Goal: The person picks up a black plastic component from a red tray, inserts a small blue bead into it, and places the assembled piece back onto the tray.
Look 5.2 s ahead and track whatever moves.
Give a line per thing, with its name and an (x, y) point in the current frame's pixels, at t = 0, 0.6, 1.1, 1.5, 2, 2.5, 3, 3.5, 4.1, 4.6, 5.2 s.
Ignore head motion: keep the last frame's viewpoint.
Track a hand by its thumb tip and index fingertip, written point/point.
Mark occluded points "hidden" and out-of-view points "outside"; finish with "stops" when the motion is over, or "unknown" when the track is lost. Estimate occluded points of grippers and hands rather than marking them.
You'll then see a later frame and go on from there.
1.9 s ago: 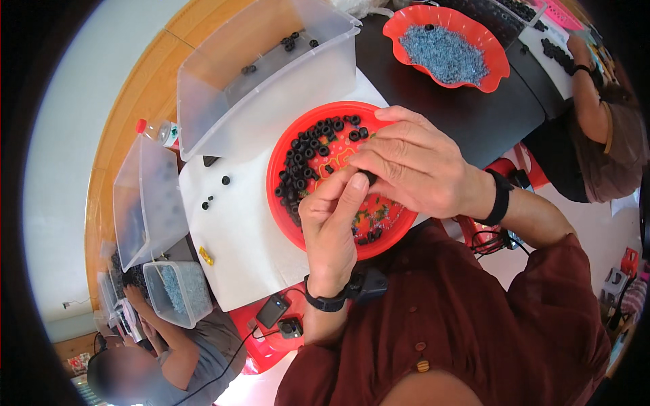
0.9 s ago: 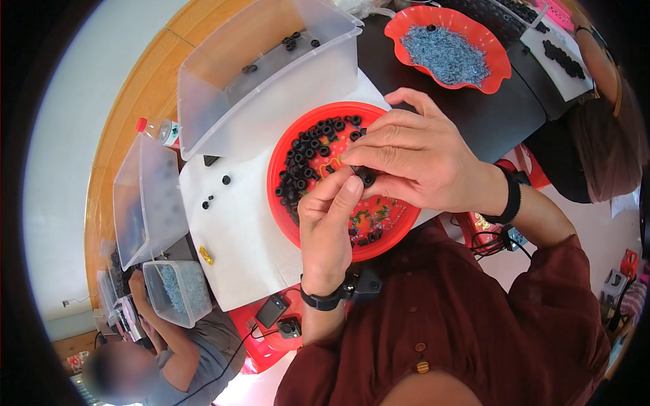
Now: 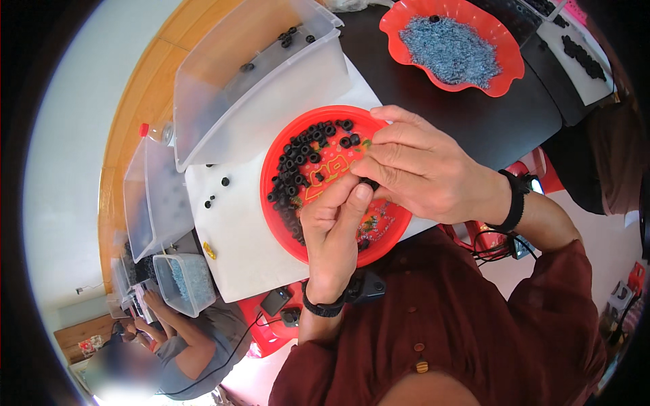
black round plastic component: (370, 184) (339, 187) (319, 204) (304, 217) (313, 216) (316, 215) (319, 218) (314, 213) (307, 207) (313, 210) (318, 206)
left hand: (363, 187)/(367, 168) (340, 191)/(346, 171) (317, 224)/(317, 203) (303, 221)/(299, 201) (311, 219)/(306, 199) (313, 222)/(308, 203) (307, 218)/(312, 200) (308, 215)/(313, 196) (302, 215)/(299, 192) (305, 213)/(318, 196) (310, 212)/(319, 197)
right hand: (375, 197)/(363, 167) (368, 190)/(359, 155) (301, 228)/(348, 242) (293, 203)/(329, 222) (302, 203)/(333, 226) (300, 209)/(342, 228) (300, 204)/(341, 226) (302, 200)/(315, 230) (310, 203)/(311, 203) (317, 208)/(305, 204) (317, 200)/(305, 194)

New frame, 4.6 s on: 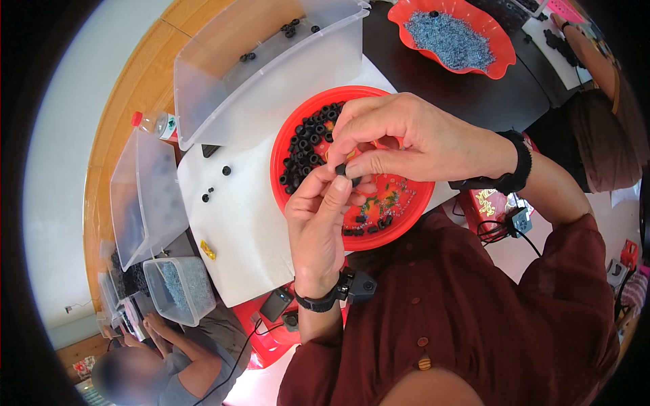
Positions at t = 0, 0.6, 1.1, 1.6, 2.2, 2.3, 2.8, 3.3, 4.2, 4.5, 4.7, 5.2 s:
black round plastic component: (349, 175) (353, 170) (358, 173) (365, 176) (368, 178) (367, 177) (369, 175) (371, 173) (372, 176) (378, 177) (391, 193) (441, 262)
left hand: (339, 180)/(349, 164) (343, 179)/(350, 164) (344, 181)/(350, 161) (349, 177)/(360, 162) (348, 174)/(361, 160) (344, 174)/(358, 159) (360, 175)/(356, 159) (367, 177)/(368, 166) (369, 179)/(369, 164) (367, 183)/(364, 167) (369, 197)/(377, 179) (420, 261)/(441, 246)
right hand: (358, 169)/(343, 166) (357, 161)/(341, 158) (367, 165)/(356, 161) (375, 170)/(363, 160) (377, 186)/(363, 157) (375, 187)/(363, 155) (373, 180)/(360, 149) (378, 188)/(367, 156) (379, 183)/(366, 154) (382, 190)/(371, 158) (393, 209)/(386, 175) (439, 275)/(441, 253)

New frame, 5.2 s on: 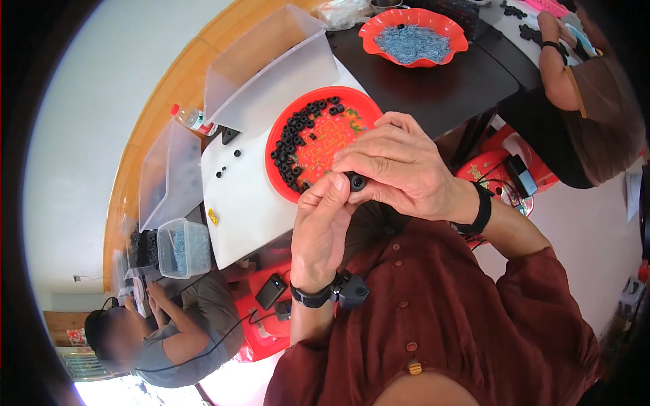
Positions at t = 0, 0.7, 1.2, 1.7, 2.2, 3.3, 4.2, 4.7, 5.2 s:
black round plastic component: (355, 182) (346, 170) (298, 165) (297, 166) (268, 109) (265, 99) stops
small black plastic insert: hidden hidden hidden hidden (261, 83) (262, 88) (263, 90) (264, 91) (267, 96)
left hand: (336, 178)/(358, 172) (338, 176)/(346, 163) (287, 163)/(302, 157) (281, 160)/(301, 156) (252, 104)/(270, 102) (264, 103)/(261, 96) (261, 103)/(265, 99) stops
right hand: (359, 197)/(343, 162) (354, 182)/(337, 158) (336, 131)/(330, 119) (321, 136)/(323, 133) (271, 76)/(254, 75) (272, 87)/(250, 64) (270, 87)/(269, 87) (270, 88)/(272, 88) (273, 97)/(267, 92)

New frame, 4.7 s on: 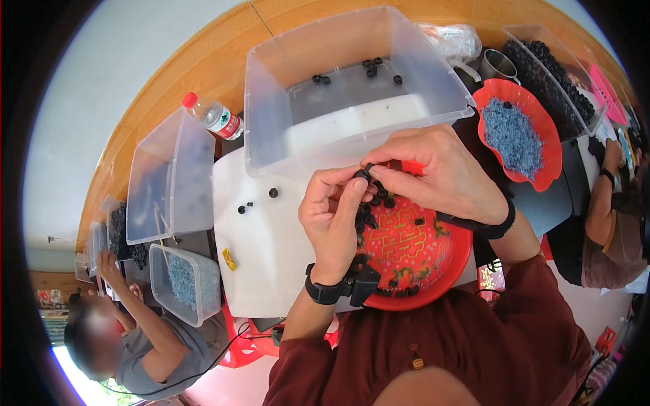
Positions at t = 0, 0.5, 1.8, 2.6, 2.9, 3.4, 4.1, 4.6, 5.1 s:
black round plastic component: (362, 178) (362, 182) (403, 245) (404, 259) (401, 264) (398, 260) (403, 266) (407, 270) (393, 264)
small black plastic insert: (369, 167) (367, 173) hidden hidden hidden hidden hidden hidden (387, 257)
left hand: (359, 180)/(356, 170) (360, 181)/(358, 174) (389, 245)/(394, 233) (378, 253)/(396, 237) (392, 264)/(401, 244) (384, 259)/(399, 243) (410, 284)/(412, 264) (399, 269)/(397, 246) (389, 268)/(395, 245)
right hand: (384, 175)/(379, 166) (380, 185)/(372, 172) (414, 259)/(415, 233) (417, 265)/(412, 248) (405, 271)/(404, 253) (412, 278)/(416, 253) (411, 278)/(432, 298) (412, 258)/(433, 286) (421, 253)/(439, 287)

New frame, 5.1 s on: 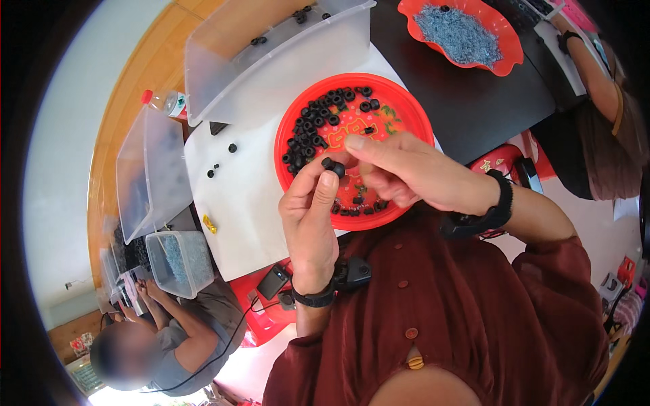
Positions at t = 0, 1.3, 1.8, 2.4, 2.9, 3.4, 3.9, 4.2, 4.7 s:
left hand: (331, 173)/(335, 150) (330, 178)/(330, 162) (337, 169)/(328, 154) (326, 169)/(334, 160) (327, 170)/(342, 167) (329, 166)/(349, 167) (338, 170)/(344, 166) (342, 169)/(345, 166) (348, 173)/(346, 165)
right hand: (352, 143)/(392, 182) (332, 175)/(350, 164) (335, 148)/(357, 159) (347, 145)/(363, 149) (347, 152)/(357, 151) (359, 170)/(364, 157) (361, 172)/(366, 158) (359, 173)/(366, 157) (361, 181)/(370, 162)

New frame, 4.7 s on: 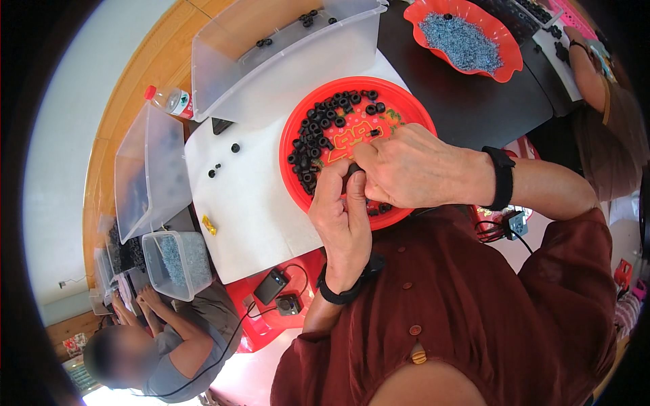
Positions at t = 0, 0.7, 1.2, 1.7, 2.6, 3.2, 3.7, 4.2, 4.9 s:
black round plastic component: (354, 171) (348, 149) (345, 157) (343, 164) hidden hidden hidden (316, 148) (327, 153)
left hand: (356, 174)/(354, 165) (334, 155)/(349, 145) (338, 160)/(354, 146) (325, 167)/(344, 153) outside (553, 376)/(566, 337) outside/(525, 374) (319, 163)/(318, 154) (320, 158)/(319, 146)
right hand: (368, 181)/(377, 163) (359, 163)/(349, 129) (361, 167)/(348, 146) (358, 170)/(337, 140) (423, 37)/(412, 41) (476, 90)/(466, 93) (480, 97)/(467, 97) (465, 103)/(457, 110) (442, 121)/(440, 126)

